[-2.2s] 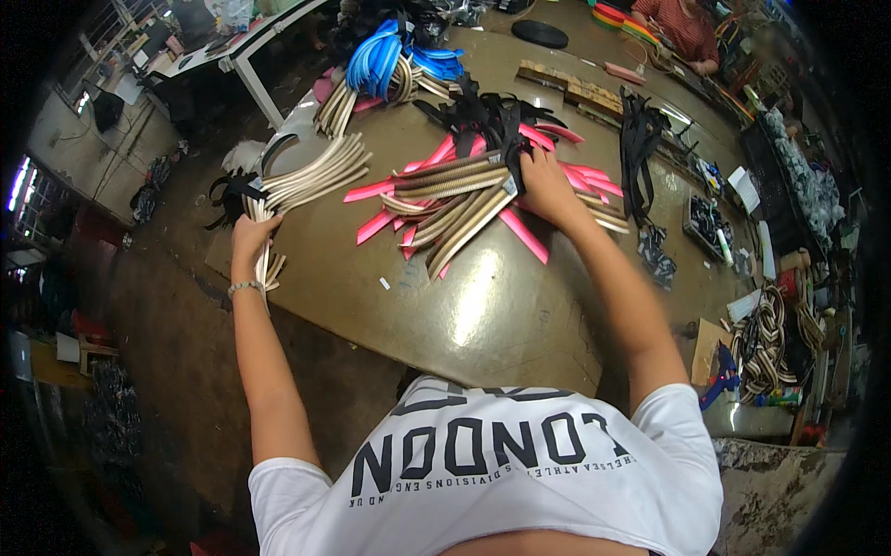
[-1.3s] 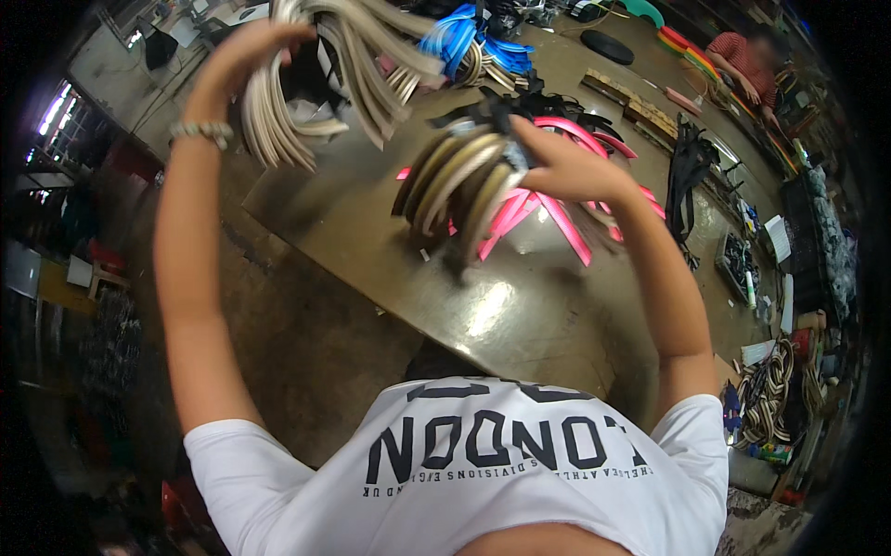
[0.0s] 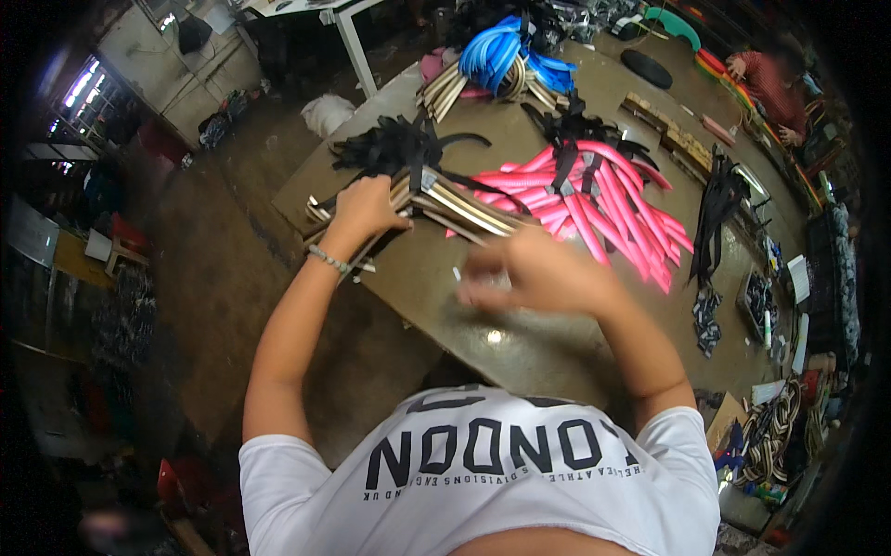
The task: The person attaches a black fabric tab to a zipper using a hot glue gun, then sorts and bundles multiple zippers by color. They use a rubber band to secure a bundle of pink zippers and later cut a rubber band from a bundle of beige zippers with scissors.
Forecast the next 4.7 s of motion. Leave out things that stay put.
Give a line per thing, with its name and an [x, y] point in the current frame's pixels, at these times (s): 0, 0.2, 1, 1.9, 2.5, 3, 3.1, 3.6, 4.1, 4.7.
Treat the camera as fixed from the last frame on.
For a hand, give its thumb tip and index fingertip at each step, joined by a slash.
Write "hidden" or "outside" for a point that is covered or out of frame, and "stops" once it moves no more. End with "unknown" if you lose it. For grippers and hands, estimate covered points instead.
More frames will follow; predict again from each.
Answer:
bundle of beige zippers: [406, 199] [408, 194] [404, 186] [383, 166] stops
bundle of beige zippers: [432, 196] [419, 191] [413, 180] hidden hidden hidden hidden hidden hidden hidden
bundle of pink zippers: [585, 174] [585, 174] [585, 174] [631, 177] [620, 96] [618, 174] [631, 159] [596, 93] [628, 121] [642, 147]
left hand: [406, 225]/[379, 195] [398, 222]/[379, 192] [402, 221]/[376, 187] [567, 200]/[559, 164] [561, 110]/[544, 112] [572, 197]/[553, 176] [578, 179]/[558, 163] [574, 119]/[546, 107] [585, 144]/[571, 132] [586, 178]/[572, 152]
right hand: [481, 303]/[478, 258] [425, 219]/[437, 177] [414, 215]/[432, 180] [598, 187]/[599, 181] [597, 98]/[592, 89] [579, 198]/[591, 183] [582, 177]/[596, 166] [581, 118]/[592, 110] [610, 145]/[621, 133] [615, 166]/[625, 151]

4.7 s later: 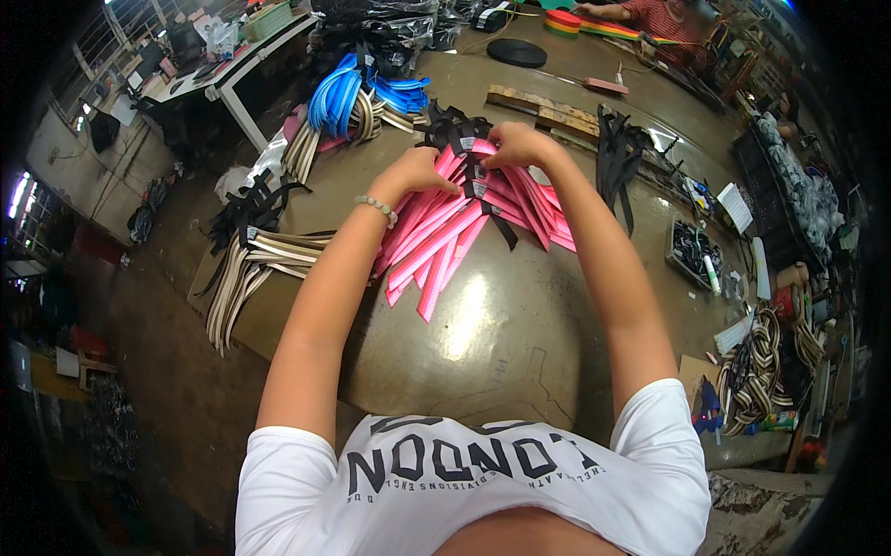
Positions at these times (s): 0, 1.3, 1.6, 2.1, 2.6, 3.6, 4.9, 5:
bundle of pink zippers: [469, 150] [466, 160] [467, 163] [466, 142] [457, 143] [458, 101] [484, 178] [481, 173]
left hand: [458, 192]/[440, 169] [458, 185]/[439, 160] [456, 198]/[431, 175] [450, 171]/[435, 160] [451, 177]/[424, 167] [452, 134]/[441, 120] [474, 206]/[453, 183] [470, 204]/[451, 182]
right hand: [484, 169]/[494, 149] [475, 190]/[490, 163] [479, 187]/[489, 167] [476, 160]/[486, 142] [466, 167]/[478, 137] [477, 132]/[470, 116] [502, 192]/[503, 168] [496, 189]/[498, 170]

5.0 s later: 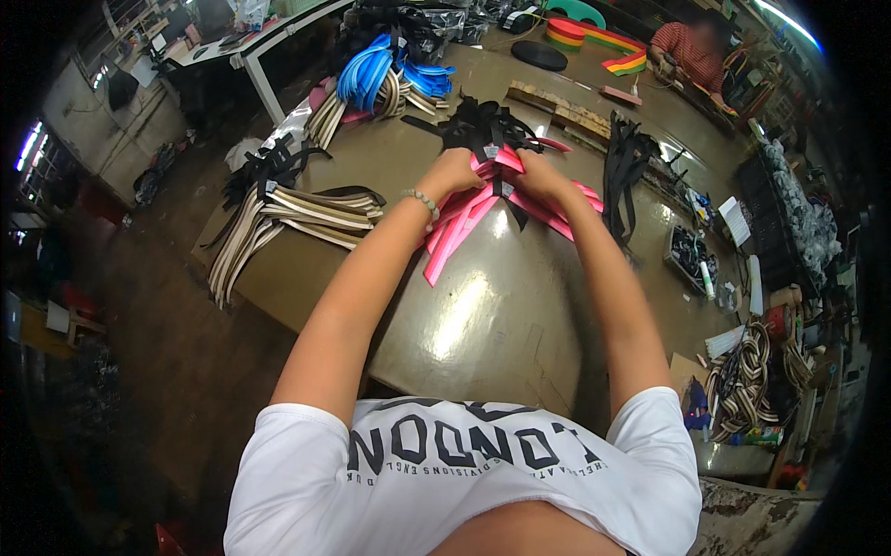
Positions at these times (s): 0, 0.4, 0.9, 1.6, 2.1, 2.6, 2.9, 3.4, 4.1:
bundle of pink zippers: [496, 160] [521, 117] [264, 74] [297, 194] [284, 205] [288, 198] stops
bundle of pink zippers: [490, 197] [490, 197] [490, 197] [490, 197] [490, 197] [492, 189] [485, 183] [501, 170] [507, 146]
left hand: [482, 188]/[465, 166] [507, 126]/[495, 118] [231, 111]/[226, 99] [272, 223]/[259, 206] [265, 232]/[243, 211] [463, 211]/[453, 183] [476, 203]/[458, 183] [483, 52]/[453, 53] [490, 160]/[468, 142]
right hand: [507, 177]/[512, 160] [523, 154]/[521, 147] [293, 81]/[314, 58] [360, 186]/[376, 146] [392, 159]/[414, 148] [506, 198]/[515, 178] [494, 191]/[493, 170] [557, 143]/[568, 131] [530, 165]/[534, 159]

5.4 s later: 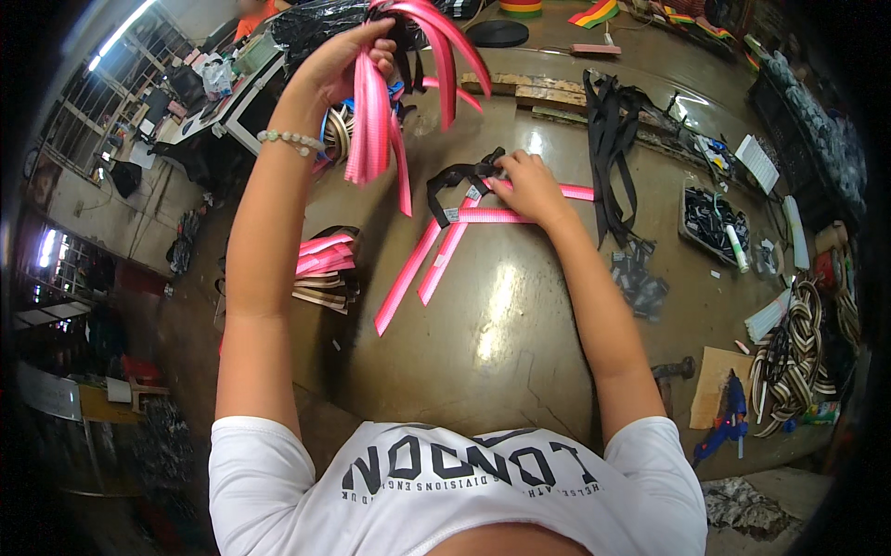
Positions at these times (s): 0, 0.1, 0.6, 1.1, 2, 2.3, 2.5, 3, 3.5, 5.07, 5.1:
bundle of pink zippers: [393, 63] [388, 56] [532, 79] [538, 140] [526, 146] [496, 143] [454, 125] [450, 130] [453, 125] [456, 150] [455, 152]
left hand: [387, 19]/[381, 36] [377, 5]/[376, 17] [546, 66]/[518, 94] [533, 125]/[499, 137] [524, 149]/[487, 129] [482, 137]/[459, 127] [436, 115]/[412, 118] [446, 129]/[420, 130] [441, 121]/[429, 112] [457, 159]/[437, 138] [460, 177]/[434, 141]
right hand: [494, 184]/[501, 165] [497, 189]/[504, 172] [474, 146]/[473, 146] [493, 145]/[474, 156] [465, 173]/[469, 155] [437, 189]/[452, 168] [470, 169]/[448, 172] [465, 161]/[458, 159] [474, 158]/[470, 165] [471, 158]/[462, 153] [468, 158]/[461, 150]

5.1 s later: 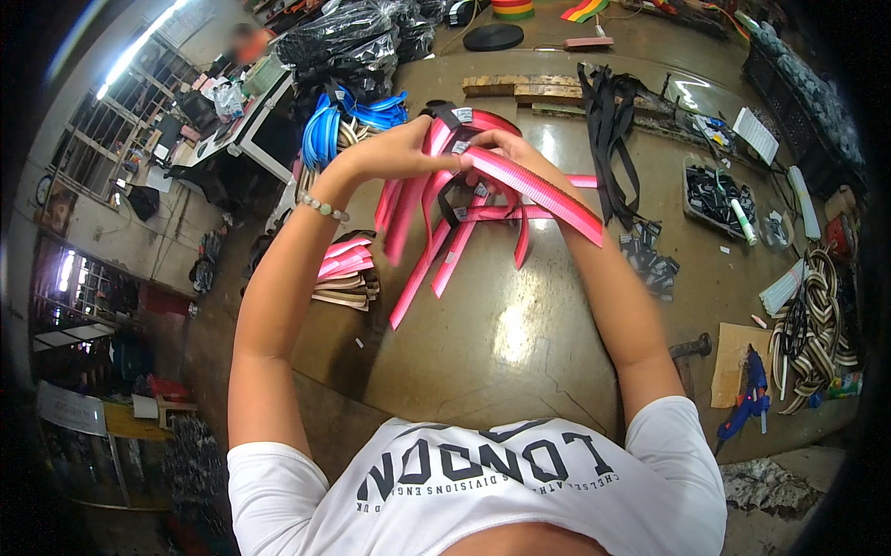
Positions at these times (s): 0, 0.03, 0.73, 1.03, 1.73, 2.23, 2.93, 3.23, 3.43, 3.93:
bundle of pink zippers: [459, 150] [459, 152] [468, 160] [467, 154] [459, 184] [464, 178] [482, 157] [449, 147] [429, 173] [406, 147]
left hand: [460, 157]/[441, 140] [464, 173]/[439, 143] [452, 174]/[445, 140] [453, 174]/[440, 158] [453, 219]/[431, 210] [473, 209]/[450, 211] [483, 180]/[483, 178] [450, 171]/[443, 174] [424, 185]/[410, 166] [392, 135]/[381, 135]
right hand: [473, 155]/[466, 152] [471, 156]/[465, 150] [472, 149]/[472, 157] [478, 135]/[473, 143] [494, 200]/[487, 185] [500, 178]/[497, 162] [504, 188]/[508, 145] [471, 158]/[497, 122] [445, 137]/[459, 127] [416, 166]/[441, 153]

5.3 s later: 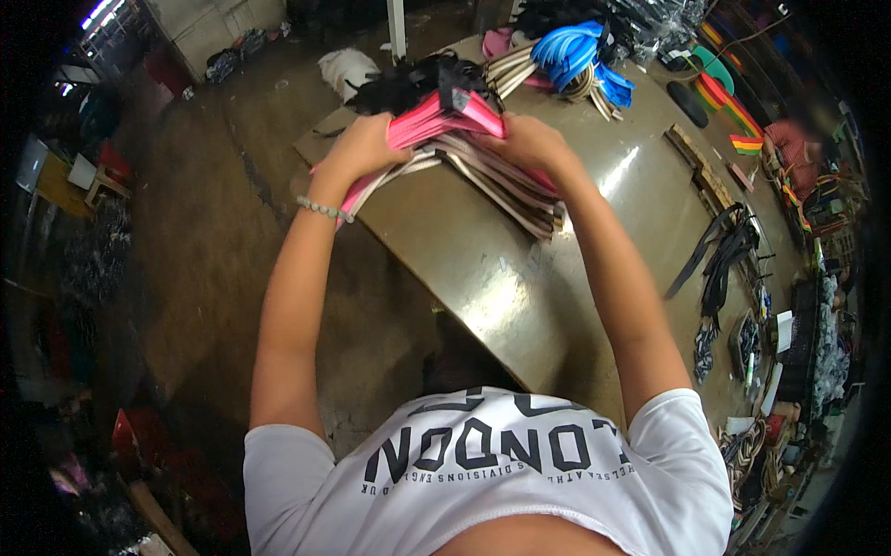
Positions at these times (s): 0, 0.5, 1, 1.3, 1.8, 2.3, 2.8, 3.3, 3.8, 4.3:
bundle of pink zippers: [445, 114] [456, 130] [415, 184] stops
yellow-green plastic tie string: hidden hidden hidden [487, 362] [475, 373] [543, 393] [560, 458] [439, 407] [335, 322] [388, 268]
left hand: [410, 156]/[390, 130] [404, 159]/[373, 109] [432, 306]/[460, 304] [431, 323]/[444, 320] [466, 385]/[484, 377] [455, 336]/[476, 339] [369, 325]/[374, 320] [436, 401]/[446, 392] [251, 276]/[258, 270] [320, 191]/[323, 184]
right hand: [473, 144]/[499, 131] [563, 326]/[566, 295] [513, 406]/[520, 396] [487, 381]/[492, 377] [513, 427]/[523, 420] [729, 488]/[733, 476] [752, 464]/[754, 443] [504, 406]/[499, 397] [499, 402]/[492, 387] [510, 392]/[507, 374]

